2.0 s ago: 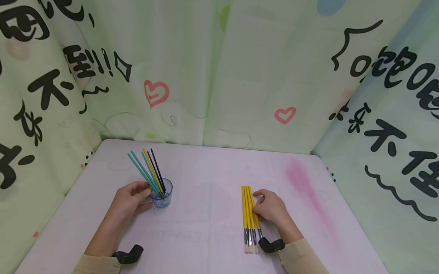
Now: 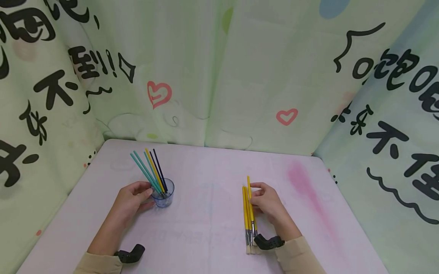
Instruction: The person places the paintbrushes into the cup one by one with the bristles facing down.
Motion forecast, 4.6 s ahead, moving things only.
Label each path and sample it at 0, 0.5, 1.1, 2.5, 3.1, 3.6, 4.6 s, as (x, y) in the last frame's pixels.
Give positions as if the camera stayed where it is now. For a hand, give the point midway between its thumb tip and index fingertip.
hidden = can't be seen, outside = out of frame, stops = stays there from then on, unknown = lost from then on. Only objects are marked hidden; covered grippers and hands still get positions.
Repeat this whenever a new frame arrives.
yellow-handled paintbrush: (251, 209) (239, 207) (225, 201) (198, 179) (190, 169) (182, 163) (171, 170)
right hand: (254, 192) (244, 187) (231, 180) (208, 161) (203, 152) (196, 147) (179, 153)

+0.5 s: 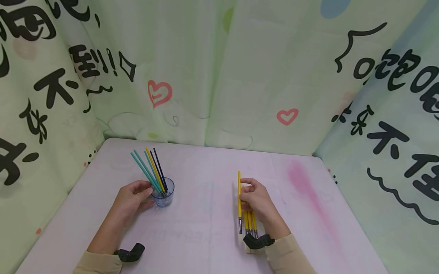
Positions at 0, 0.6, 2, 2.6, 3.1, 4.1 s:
yellow-handled paintbrush: (239, 206) (225, 201) (198, 178) (190, 169) (182, 162) (171, 169)
right hand: (244, 186) (231, 180) (209, 160) (203, 152) (196, 146) (180, 153)

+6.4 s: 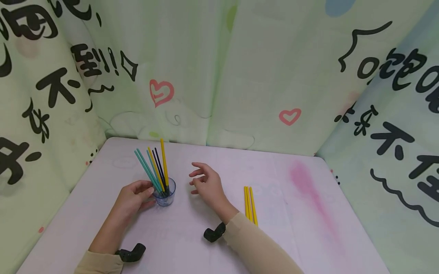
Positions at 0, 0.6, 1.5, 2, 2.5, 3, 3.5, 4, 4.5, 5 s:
yellow-handled paintbrush: (255, 219) (255, 219) (255, 219) (255, 219) (255, 219) (255, 219) (256, 220) (258, 221) (257, 218) (243, 207)
right hand: (199, 170) (215, 177) (238, 183) (252, 186) (262, 192) (261, 200) (259, 201) (260, 203) (258, 199) (248, 185)

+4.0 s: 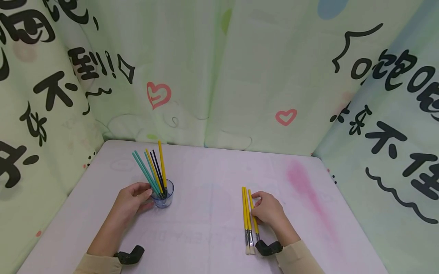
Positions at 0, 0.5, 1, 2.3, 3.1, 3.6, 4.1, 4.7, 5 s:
yellow-handled paintbrush: (255, 221) (255, 217) (241, 207) (192, 170) (175, 166) (172, 172) stops
right hand: (258, 203) (256, 199) (245, 186) (206, 154) (186, 151) (181, 157) (177, 163) (188, 167) (198, 171)

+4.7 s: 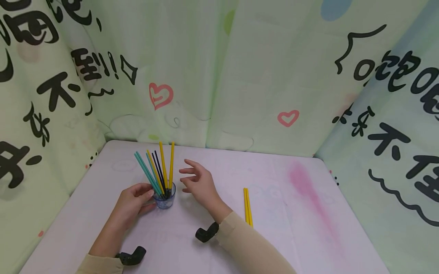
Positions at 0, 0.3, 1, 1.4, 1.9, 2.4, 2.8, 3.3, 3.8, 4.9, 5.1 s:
yellow-handled paintbrush: (250, 220) (250, 220) (250, 220) (250, 220) (250, 220) (250, 220) (251, 220) (253, 220) (254, 220) (209, 179) (201, 172)
right hand: (190, 168) (200, 172) (229, 181) (247, 187) (256, 196) (253, 201) (253, 202) (253, 203) (252, 201) (221, 162) (214, 157)

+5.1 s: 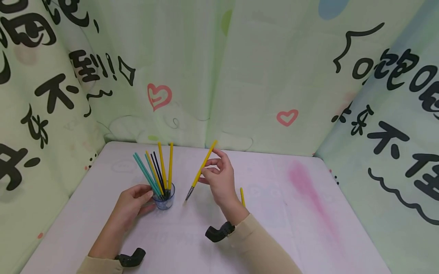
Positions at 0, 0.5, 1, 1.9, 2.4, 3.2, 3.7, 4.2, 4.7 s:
yellow-handled paintbrush: (200, 173) (184, 168) (177, 174) stops
yellow-handled paintbrush: (244, 204) (244, 204) (244, 204) (244, 204) (244, 204) (244, 204) (244, 204) (246, 222) (247, 220)
right hand: (213, 157) (200, 153) (189, 159) (190, 170) (206, 175) (234, 181) (250, 190) (248, 198) (248, 200)

